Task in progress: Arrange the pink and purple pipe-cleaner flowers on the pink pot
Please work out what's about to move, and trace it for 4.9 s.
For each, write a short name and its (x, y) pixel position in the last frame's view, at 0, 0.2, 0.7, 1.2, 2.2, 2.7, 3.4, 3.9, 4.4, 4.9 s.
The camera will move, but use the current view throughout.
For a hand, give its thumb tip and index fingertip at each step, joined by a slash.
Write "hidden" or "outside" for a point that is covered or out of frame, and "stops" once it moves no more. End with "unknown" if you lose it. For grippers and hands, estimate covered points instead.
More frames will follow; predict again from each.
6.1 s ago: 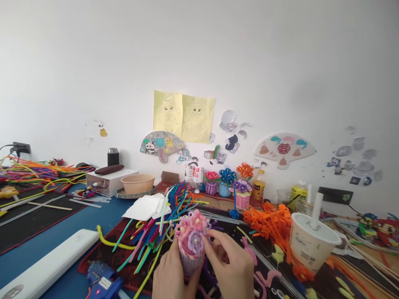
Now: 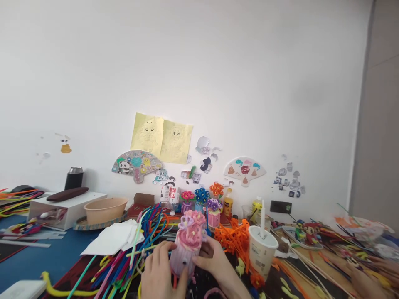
pink pot with pink and purple pipe-cleaner flowers: (188, 244) (198, 231) (201, 229) (208, 238) (210, 241) (208, 239) (207, 237) (207, 237) (211, 242) (210, 237)
right hand: (193, 264)/(192, 236) (205, 246)/(204, 225) (213, 236)/(209, 224) (212, 235)/(214, 240) (214, 234)/(212, 230) (215, 236)/(213, 232) (216, 247)/(212, 227) (211, 257)/(207, 230) (214, 271)/(207, 235) (221, 259)/(213, 232)

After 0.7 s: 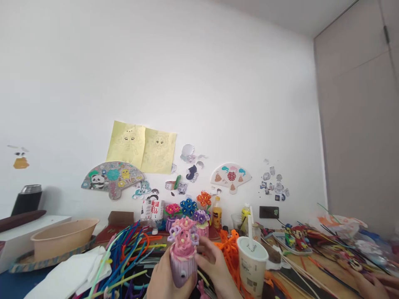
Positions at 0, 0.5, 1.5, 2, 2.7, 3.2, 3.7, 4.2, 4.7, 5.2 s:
pink pot with pink and purple pipe-cleaner flowers: (183, 251) (191, 261) (193, 264) (190, 263) (189, 260) (190, 259) (193, 266) (193, 259) (194, 255) (188, 259)
left hand: (185, 271)/(174, 247) (192, 280)/(180, 254) (195, 283)/(184, 257) (194, 283)/(182, 258) (194, 279)/(179, 256) (190, 282)/(178, 255) (194, 286)/(181, 260) (198, 283)/(182, 254) (192, 277)/(182, 251) (187, 277)/(176, 251)
right hand: (195, 258)/(193, 242) (195, 257)/(197, 263) (196, 255)/(195, 251) (197, 258)/(196, 252) (198, 272)/(196, 246) (191, 287)/(190, 251) outside/(188, 257) (204, 289)/(196, 252) (191, 271)/(200, 242) (190, 274)/(197, 247)

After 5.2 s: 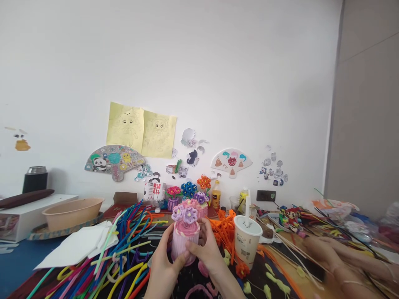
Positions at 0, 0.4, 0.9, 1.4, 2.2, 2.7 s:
pink pot with pink and purple pipe-cleaner flowers: (186, 233) (183, 237) (159, 261) (157, 265) (155, 270) (152, 271)
left hand: (185, 247)/(175, 226) (175, 252)/(171, 230) (154, 269)/(152, 274) (145, 279)/(148, 283) (142, 283)/(145, 285) (141, 285)/(145, 282)
right hand: (187, 245)/(194, 223) (177, 254)/(185, 224) outside/(158, 247) outside/(155, 253) (164, 272)/(172, 233) (164, 267)/(163, 261)

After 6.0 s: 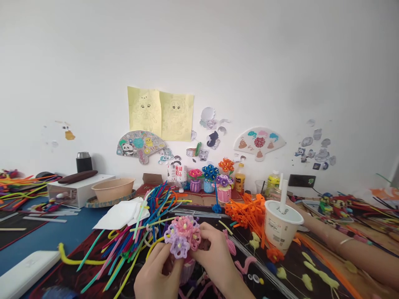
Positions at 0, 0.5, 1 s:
left hand: (177, 253)/(176, 265) (177, 255)/(177, 257) (174, 260)/(175, 253)
right hand: (188, 250)/(187, 253) (189, 248)/(189, 253) (173, 292)/(180, 233)

